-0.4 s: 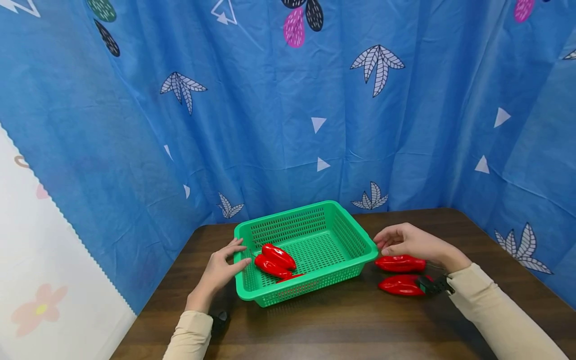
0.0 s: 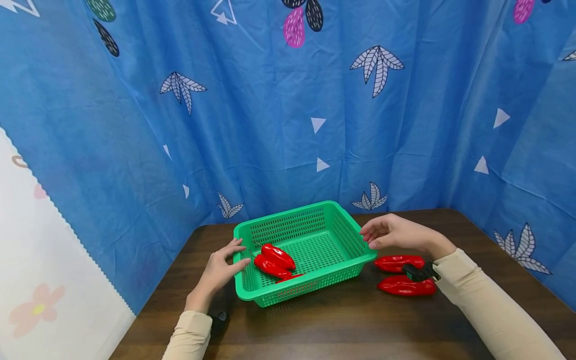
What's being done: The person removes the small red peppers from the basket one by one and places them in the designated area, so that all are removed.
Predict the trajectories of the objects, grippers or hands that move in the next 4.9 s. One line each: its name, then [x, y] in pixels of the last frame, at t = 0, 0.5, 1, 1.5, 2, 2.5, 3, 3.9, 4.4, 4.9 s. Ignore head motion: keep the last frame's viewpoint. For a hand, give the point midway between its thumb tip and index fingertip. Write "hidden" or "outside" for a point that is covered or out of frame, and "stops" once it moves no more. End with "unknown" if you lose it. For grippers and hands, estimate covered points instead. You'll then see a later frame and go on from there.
right hand: [367, 242] [342, 233] [322, 231] [313, 235] [314, 242] [311, 249] [308, 256] [303, 265] [304, 268] [305, 272]

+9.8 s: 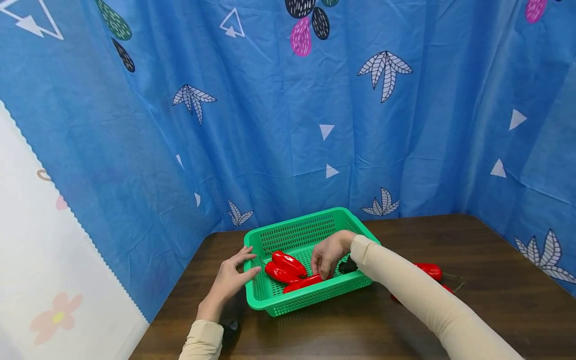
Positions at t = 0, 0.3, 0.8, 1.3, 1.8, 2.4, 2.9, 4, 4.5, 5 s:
small red pepper: [302, 284] [304, 279] [307, 268] [313, 263] [318, 259] [326, 248] [333, 245] [354, 246] [366, 251] [374, 265]
right hand: [321, 282] [320, 274] [320, 260] [324, 251] [328, 244] [339, 231] [347, 226] [367, 223] [368, 225] [366, 243]

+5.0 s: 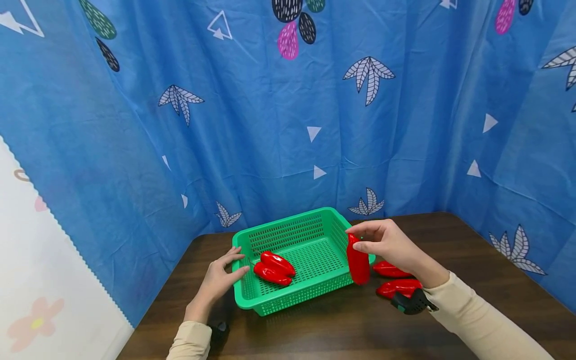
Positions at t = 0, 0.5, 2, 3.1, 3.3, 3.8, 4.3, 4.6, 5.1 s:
small red pepper: [358, 261] [368, 274] [393, 306] [394, 308] [395, 308] [398, 305] stops
right hand: [351, 240] [351, 258] [373, 305] [373, 311] [375, 312] [382, 310] [383, 309] [381, 307] [374, 298]

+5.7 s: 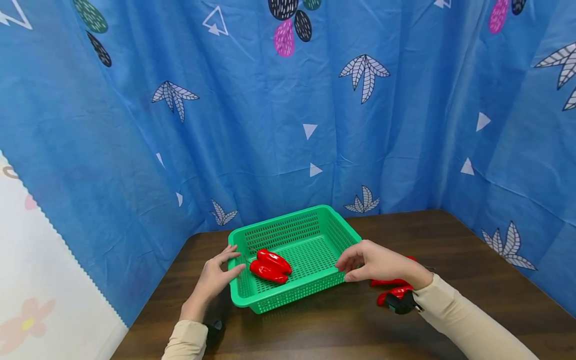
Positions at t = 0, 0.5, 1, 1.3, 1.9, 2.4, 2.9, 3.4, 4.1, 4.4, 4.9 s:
right hand: [342, 278] [324, 257] [300, 248] [292, 248] [287, 246] [281, 248] [278, 250] [280, 251] [279, 251] [278, 252] [279, 258]

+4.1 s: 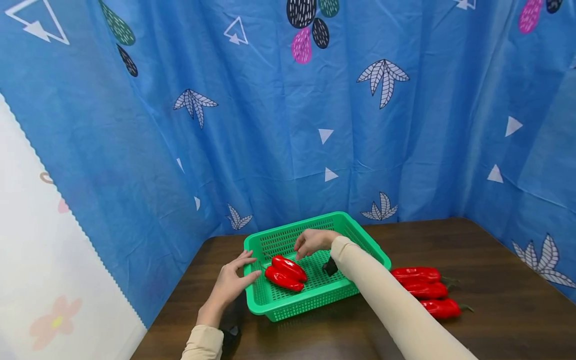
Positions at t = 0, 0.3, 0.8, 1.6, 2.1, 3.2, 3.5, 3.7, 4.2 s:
right hand: [294, 258] [294, 259] [294, 265] [297, 272] [297, 278] [299, 277] [298, 275] [297, 272] [296, 269]

